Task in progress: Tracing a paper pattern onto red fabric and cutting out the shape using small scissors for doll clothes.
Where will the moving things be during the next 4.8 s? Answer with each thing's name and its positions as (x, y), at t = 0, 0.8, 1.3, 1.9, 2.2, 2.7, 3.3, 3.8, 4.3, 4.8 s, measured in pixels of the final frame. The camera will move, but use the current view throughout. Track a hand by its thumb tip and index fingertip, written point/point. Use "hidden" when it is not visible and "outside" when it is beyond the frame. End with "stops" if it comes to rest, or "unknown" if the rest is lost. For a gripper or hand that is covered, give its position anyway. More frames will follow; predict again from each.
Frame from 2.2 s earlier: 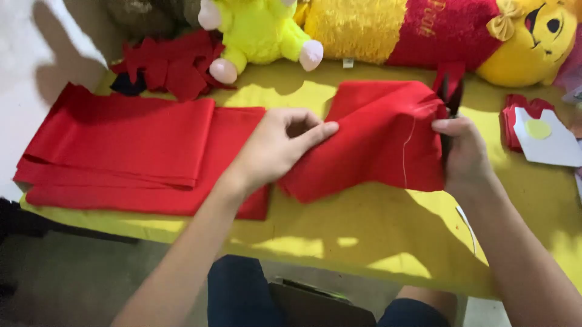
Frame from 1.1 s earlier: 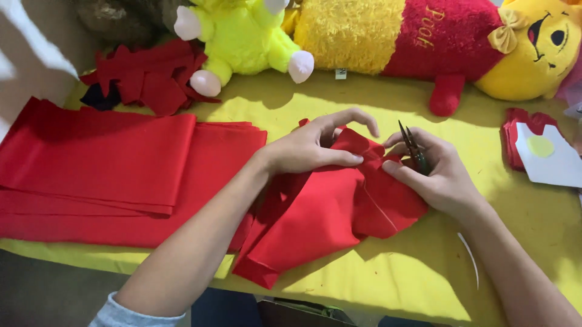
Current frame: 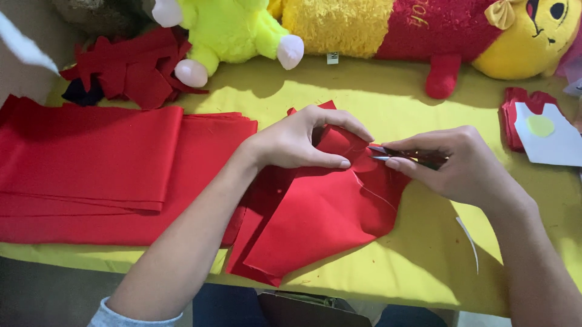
small black thread snips: (409, 155) (403, 161) (404, 164) (401, 164) (401, 164) (403, 159) (402, 164) stops
left hand: (350, 163)/(369, 142) (351, 162)/(376, 149) (355, 166)/(376, 153) (354, 164)/(373, 154) (350, 164)/(373, 156) (353, 161)/(362, 160) (353, 170)/(373, 161) (351, 173)/(373, 166) (352, 173)/(374, 165) (353, 169)/(375, 158)
right hand: (388, 162)/(379, 149) (391, 166)/(376, 155) (392, 169)/(377, 161) (390, 169)/(375, 162) (390, 168)/(377, 162) (394, 163)/(381, 154) (390, 169)/(379, 161) (388, 172)/(380, 167) (386, 172)/(377, 167) (387, 166)/(378, 163)

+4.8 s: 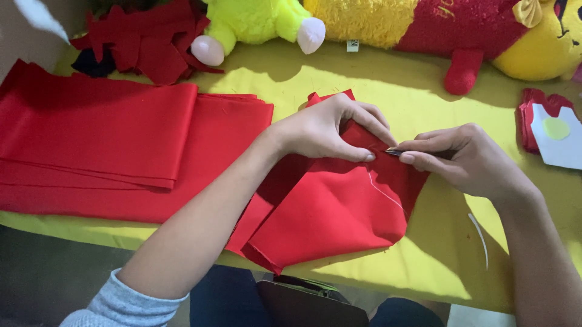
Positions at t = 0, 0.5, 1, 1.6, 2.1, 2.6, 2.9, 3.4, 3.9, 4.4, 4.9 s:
small black thread snips: (416, 153) (416, 150) (414, 151) (413, 150) (411, 149) (409, 146) (409, 144) (406, 144) (405, 144) (408, 141) (429, 138)
left hand: (372, 157)/(396, 147) (375, 151)/(395, 137) (372, 151)/(395, 140) (375, 151)/(396, 136) (379, 149)/(398, 133) (378, 144)/(398, 129) (380, 142)/(400, 125) (381, 144)/(399, 124) (381, 143)/(400, 126) (378, 133)/(400, 108) (368, 134)/(399, 58)
right hand: (404, 158)/(393, 154) (401, 155)/(390, 147) (398, 155)/(396, 167) (397, 154)/(386, 146) (394, 151)/(385, 148) (394, 147)/(388, 138) (395, 146)/(386, 137) (392, 144)/(380, 140) (391, 143)/(387, 160) (397, 142)/(384, 133) (401, 136)/(427, 135)

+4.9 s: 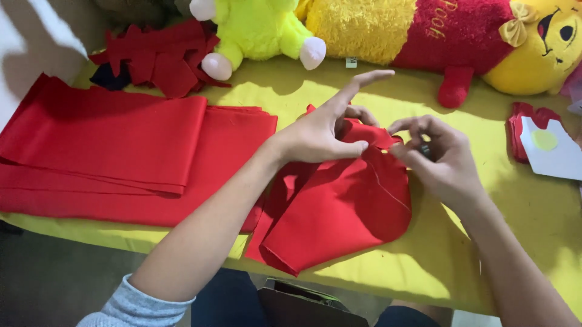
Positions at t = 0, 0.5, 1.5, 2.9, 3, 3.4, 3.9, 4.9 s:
red fabric piece with traced outline: (335, 193) (339, 195) (365, 139) (358, 140) (362, 138) (389, 123) (384, 124) (397, 122)
small black thread snips: (422, 148) (428, 148) (445, 162) (409, 130) (422, 127) (394, 154) (395, 188) (394, 172)
left hand: (364, 144)/(392, 75) (378, 157)/(392, 87) (349, 98)/(310, 101) (335, 161)/(344, 152) (338, 153)/(347, 143) (359, 133)/(345, 122) (354, 127)/(347, 117) (378, 144)/(364, 126)
right hand: (396, 147)/(420, 146) (401, 146)/(387, 140) (417, 164)/(426, 174) (399, 139)/(418, 132) (409, 135)/(432, 130) (378, 155)/(385, 180) (383, 159)/(379, 194) (400, 153)/(377, 182)

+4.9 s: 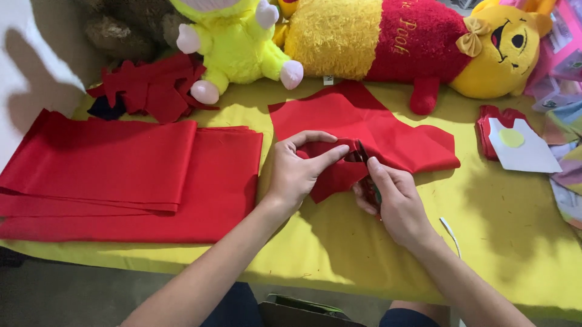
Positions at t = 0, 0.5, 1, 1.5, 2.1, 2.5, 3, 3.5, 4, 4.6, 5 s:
left hand: (349, 152)/(336, 137) (350, 146)/(339, 132) (350, 146)/(338, 130) (351, 144)/(338, 129) (354, 145)/(342, 130) (354, 145)/(342, 129) (354, 146)/(343, 129) (354, 147)/(343, 130) (338, 150)/(335, 134) (336, 159)/(340, 139) (335, 157)/(341, 137)
right hand: (373, 160)/(355, 188) (375, 157)/(357, 187) (371, 160)/(358, 187) (369, 156)/(356, 181) (371, 155)/(359, 182) (371, 158)/(360, 182) (370, 158)/(353, 164) (371, 159)/(357, 156) (381, 168)/(354, 177) (370, 162)/(356, 190) (374, 164)/(347, 174)

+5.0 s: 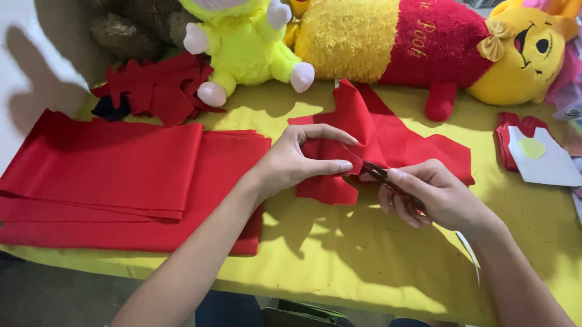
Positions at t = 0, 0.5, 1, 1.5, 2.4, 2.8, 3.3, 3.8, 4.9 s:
small black thread snips: (391, 183) (388, 179) (388, 180) (380, 177) (378, 175) (373, 174) (374, 174) (374, 175) (370, 172)
left hand: (352, 167)/(358, 145) (355, 174)/(362, 153) (355, 173)/(361, 153) (355, 165)/(350, 146) (357, 171)/(362, 142) (356, 175)/(362, 146) (354, 171)/(359, 141) (358, 175)/(363, 148) (357, 179)/(364, 143)
right hand: (391, 173)/(361, 182) (390, 175)/(380, 208) (391, 174)/(365, 185) (386, 174)/(362, 180) (389, 179)/(369, 182) (390, 181)/(372, 173) (386, 182)/(369, 171) (380, 177)/(397, 206) (385, 178)/(368, 166)

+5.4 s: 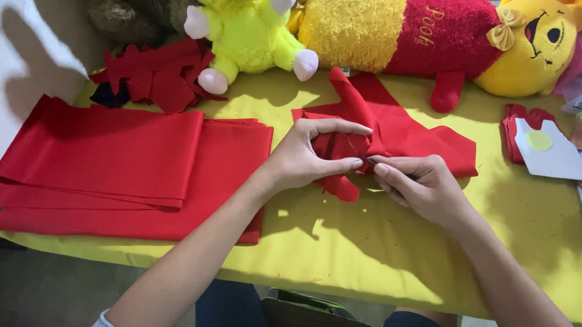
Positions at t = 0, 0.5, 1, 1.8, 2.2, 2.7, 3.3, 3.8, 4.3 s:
red fabric piece with traced outline: (378, 135) (377, 135) (380, 132) (383, 131) (385, 133) (380, 126) (380, 121) stops
small black thread snips: (373, 163) (371, 162) (370, 158) (373, 156) (375, 157) (394, 132) (398, 136) stops
left hand: (361, 168)/(369, 131) (362, 166)/(371, 128) (366, 165)/(373, 125) (365, 152)/(375, 120) (366, 158)/(374, 119) (385, 138)/(397, 100) (385, 138)/(398, 99) (384, 140)/(399, 100) (388, 138)/(400, 97)
right hand: (384, 171)/(369, 157) (384, 171)/(369, 158) (383, 168)/(369, 156) (380, 164)/(368, 150) (383, 165)/(369, 150) (401, 135)/(388, 135) (407, 142)/(392, 131) stops

